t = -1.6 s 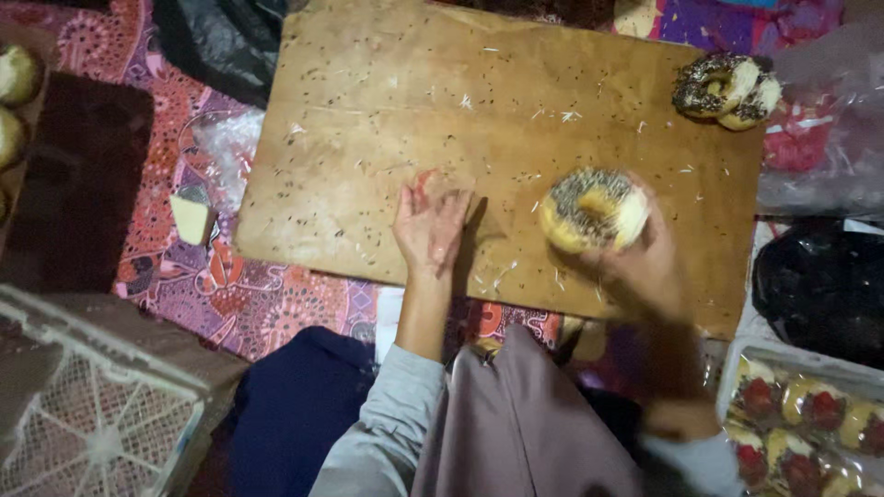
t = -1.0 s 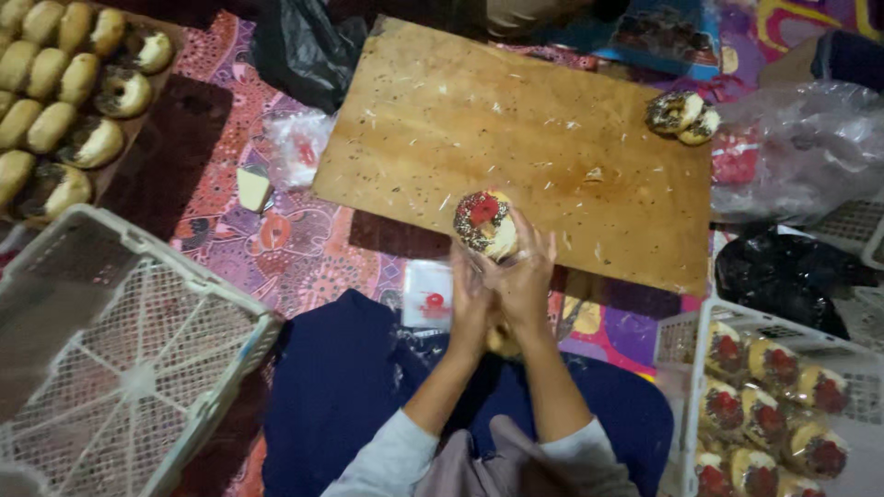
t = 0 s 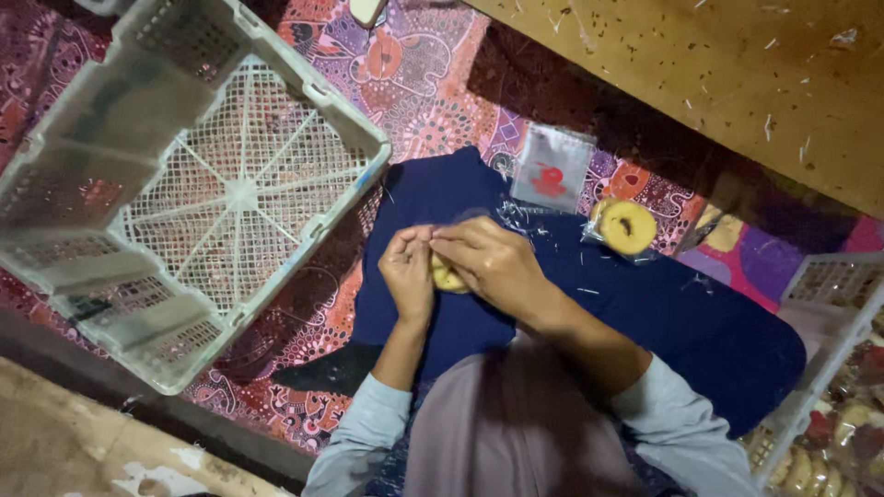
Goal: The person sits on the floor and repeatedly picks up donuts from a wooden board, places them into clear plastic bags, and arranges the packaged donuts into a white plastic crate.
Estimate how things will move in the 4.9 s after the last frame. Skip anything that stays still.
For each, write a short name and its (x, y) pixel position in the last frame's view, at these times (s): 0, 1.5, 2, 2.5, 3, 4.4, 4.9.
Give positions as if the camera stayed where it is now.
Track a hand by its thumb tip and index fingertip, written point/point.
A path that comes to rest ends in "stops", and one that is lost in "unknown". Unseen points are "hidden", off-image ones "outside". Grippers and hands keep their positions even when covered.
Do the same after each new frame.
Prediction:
donut with chocolate sprinkles and cheese: (447, 268) (463, 232) (522, 251) (706, 352) (623, 273) (448, 259) (443, 263)
clear plastic bag with red logo: (447, 265) (462, 230) (520, 250) (708, 351) (623, 273) (445, 255) (442, 261)
left hand: (424, 231)/(431, 228) (427, 251)/(427, 266) (499, 263)/(496, 253) (688, 349)/(723, 340) (601, 259)/(606, 252) (426, 300)/(428, 293) (427, 285)/(423, 294)
right hand: (446, 258)/(439, 241) (494, 234)/(502, 244) (537, 226)/(530, 227) (732, 350)/(683, 323) (633, 313)/(652, 275) (455, 311)/(457, 295) (449, 266)/(455, 249)

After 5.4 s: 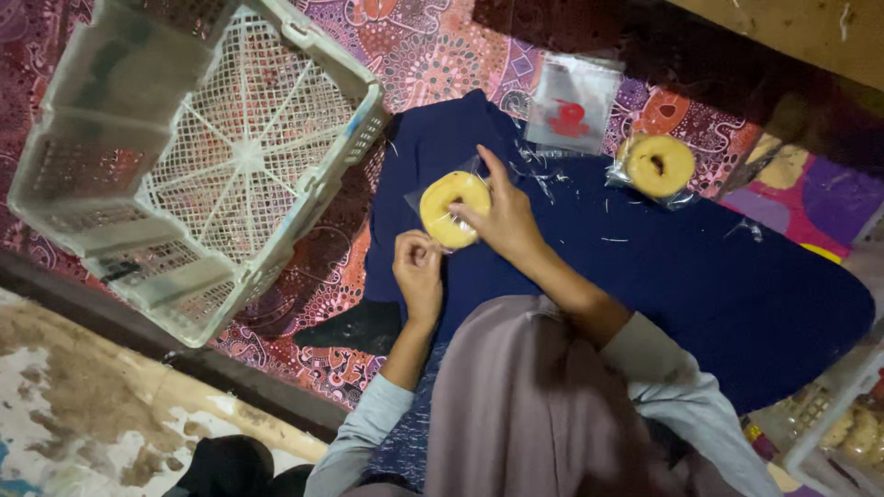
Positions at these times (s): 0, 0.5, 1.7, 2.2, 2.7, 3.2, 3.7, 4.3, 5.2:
donut with chocolate sprinkles and cheese: (454, 208) (490, 210) (488, 224) (475, 224) (475, 220) (492, 219) (489, 221) (508, 204) (773, 360)
clear plastic bag with red logo: (452, 207) (488, 207) (484, 220) (472, 223) (472, 217) (489, 216) (489, 219) (505, 205) (775, 357)
left hand: (438, 241)/(430, 240) (480, 230)/(466, 201) (461, 221)/(464, 206) (456, 265)/(430, 233) (475, 259)/(464, 245) (484, 271)/(471, 257) (461, 240)/(451, 260) (453, 230)/(438, 215) (719, 317)/(738, 263)
right hand: (456, 211)/(487, 150) (527, 187)/(535, 153) (515, 263)/(520, 241) (509, 231)/(503, 230) (508, 218)/(504, 223) (520, 207)/(517, 217) (529, 193)/(535, 192) (507, 204)/(503, 191) (769, 361)/(761, 338)

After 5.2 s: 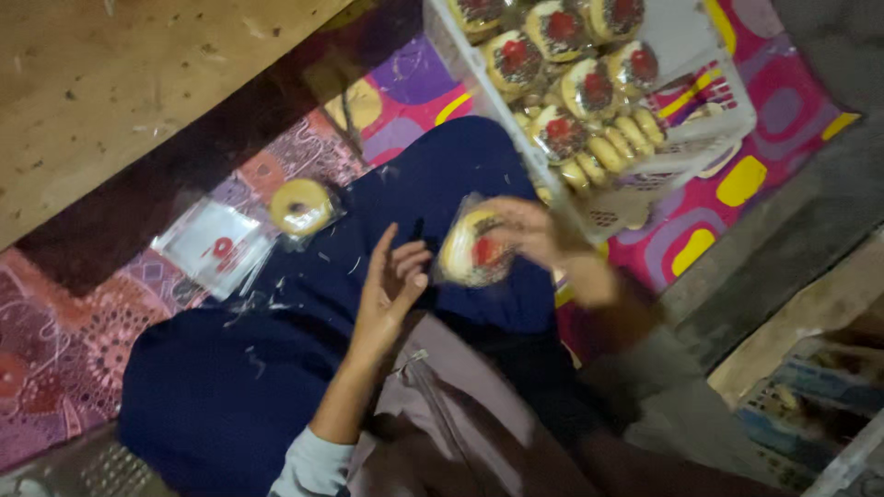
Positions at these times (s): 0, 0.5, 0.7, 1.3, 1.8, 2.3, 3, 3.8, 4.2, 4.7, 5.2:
donut with chocolate sprinkles and cheese: (478, 247) (554, 217) (586, 204) stops
clear plastic bag with red logo: (477, 244) (554, 216) (586, 204) stops
bagged donut: (301, 207) (301, 207) (298, 218) (259, 252) (278, 272) (258, 282) (294, 308) (535, 254) (654, 153) (708, 133) (708, 133)
bagged donut: hidden hidden hidden (283, 224) (307, 234) (302, 241) (326, 254) (573, 274) (667, 146) (665, 145) (675, 136)
left hand: (420, 272)/(391, 223) (278, 232)/(264, 227) (289, 231)/(294, 229) (264, 250)/(266, 224) (277, 265)/(287, 234) (282, 269)/(287, 234) (336, 289)/(314, 242) (514, 294)/(564, 283) (462, 251)/(471, 209) (428, 225)/(431, 197) (507, 181)/(513, 158)
right hand: (498, 230)/(482, 219) (522, 156)/(527, 126) (325, 197)/(329, 176) (332, 151)/(325, 139) (335, 151)/(328, 140) (334, 224)/(328, 217) (324, 232)/(320, 227) (538, 224)/(505, 214) (644, 164)/(636, 147) (618, 164)/(637, 157) (660, 147)/(677, 126)

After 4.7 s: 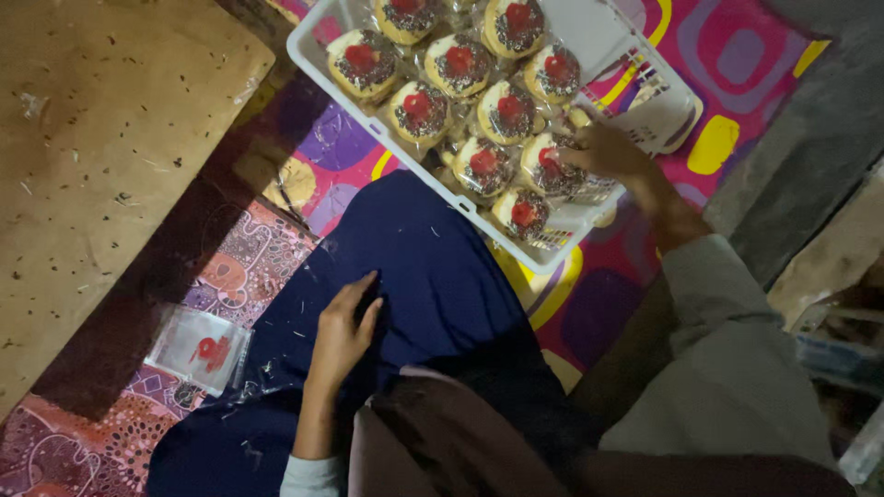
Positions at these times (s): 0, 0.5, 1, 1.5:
bagged donut: (584, 138) (598, 118) (601, 147) (601, 147)
left hand: (377, 301)/(372, 275) (435, 237)/(432, 214) (490, 219)/(479, 162) (474, 115)/(455, 74)
right hand: (550, 166)/(566, 153) (589, 131)/(599, 105) (509, 172)/(502, 136) (504, 72)/(521, 18)

